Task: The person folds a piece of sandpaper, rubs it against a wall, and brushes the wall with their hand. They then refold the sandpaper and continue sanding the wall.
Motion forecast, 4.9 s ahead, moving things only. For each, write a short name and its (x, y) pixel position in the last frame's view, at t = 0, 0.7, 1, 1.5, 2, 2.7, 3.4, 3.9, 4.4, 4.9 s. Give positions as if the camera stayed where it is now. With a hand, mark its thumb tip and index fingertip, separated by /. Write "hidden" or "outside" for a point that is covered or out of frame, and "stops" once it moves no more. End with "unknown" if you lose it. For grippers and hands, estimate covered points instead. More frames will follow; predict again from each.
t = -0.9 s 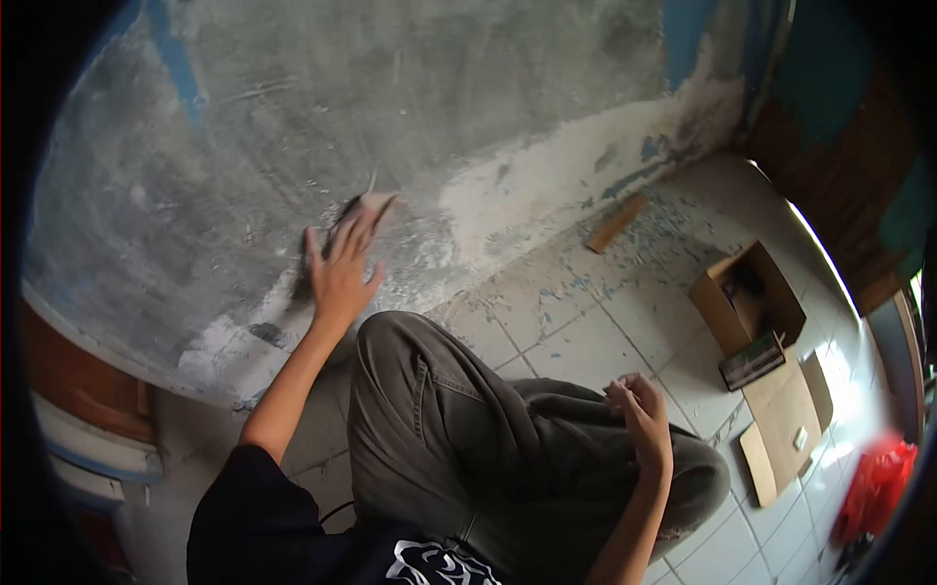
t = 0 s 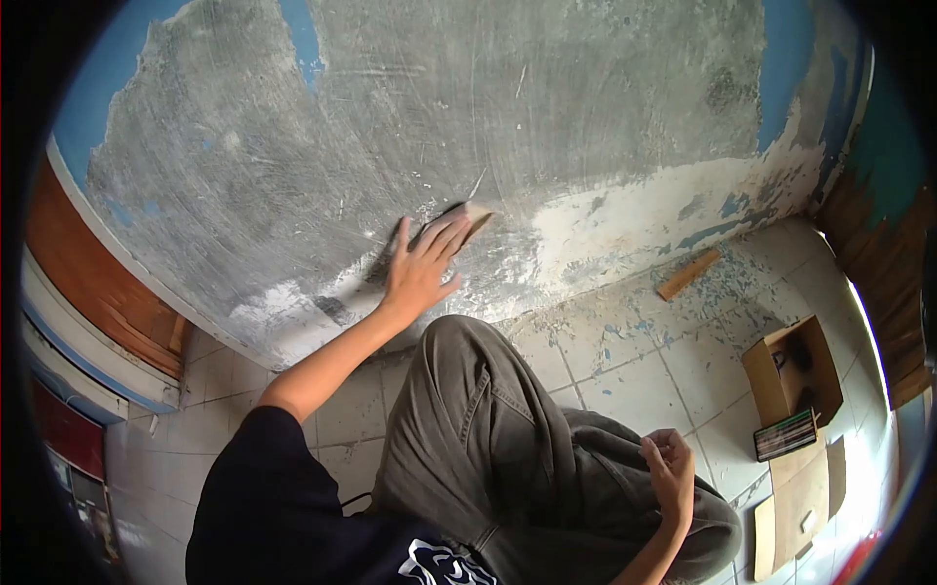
folded gray-brown sandpaper: (468, 222) (572, 197) (518, 208) (626, 204) (626, 377) (617, 384) (617, 384) (618, 388) (619, 393) (612, 396)
left hand: (457, 268)/(466, 217) (562, 242)/(571, 193) (507, 256)/(521, 203) (633, 223)/(633, 196) (617, 357)/(629, 362) (619, 368)/(620, 375) (621, 358)/(623, 378) (621, 355)/(624, 380) (619, 367)/(622, 380) (618, 379)/(619, 379)
right hand: (647, 438)/(649, 441) (659, 445)/(656, 450) (644, 446)/(647, 446) (652, 443)/(652, 443) (637, 407)/(647, 398) (616, 419)/(629, 417) (616, 416)/(629, 410) (641, 410)/(649, 405) (644, 411)/(641, 407) (637, 409)/(632, 415)

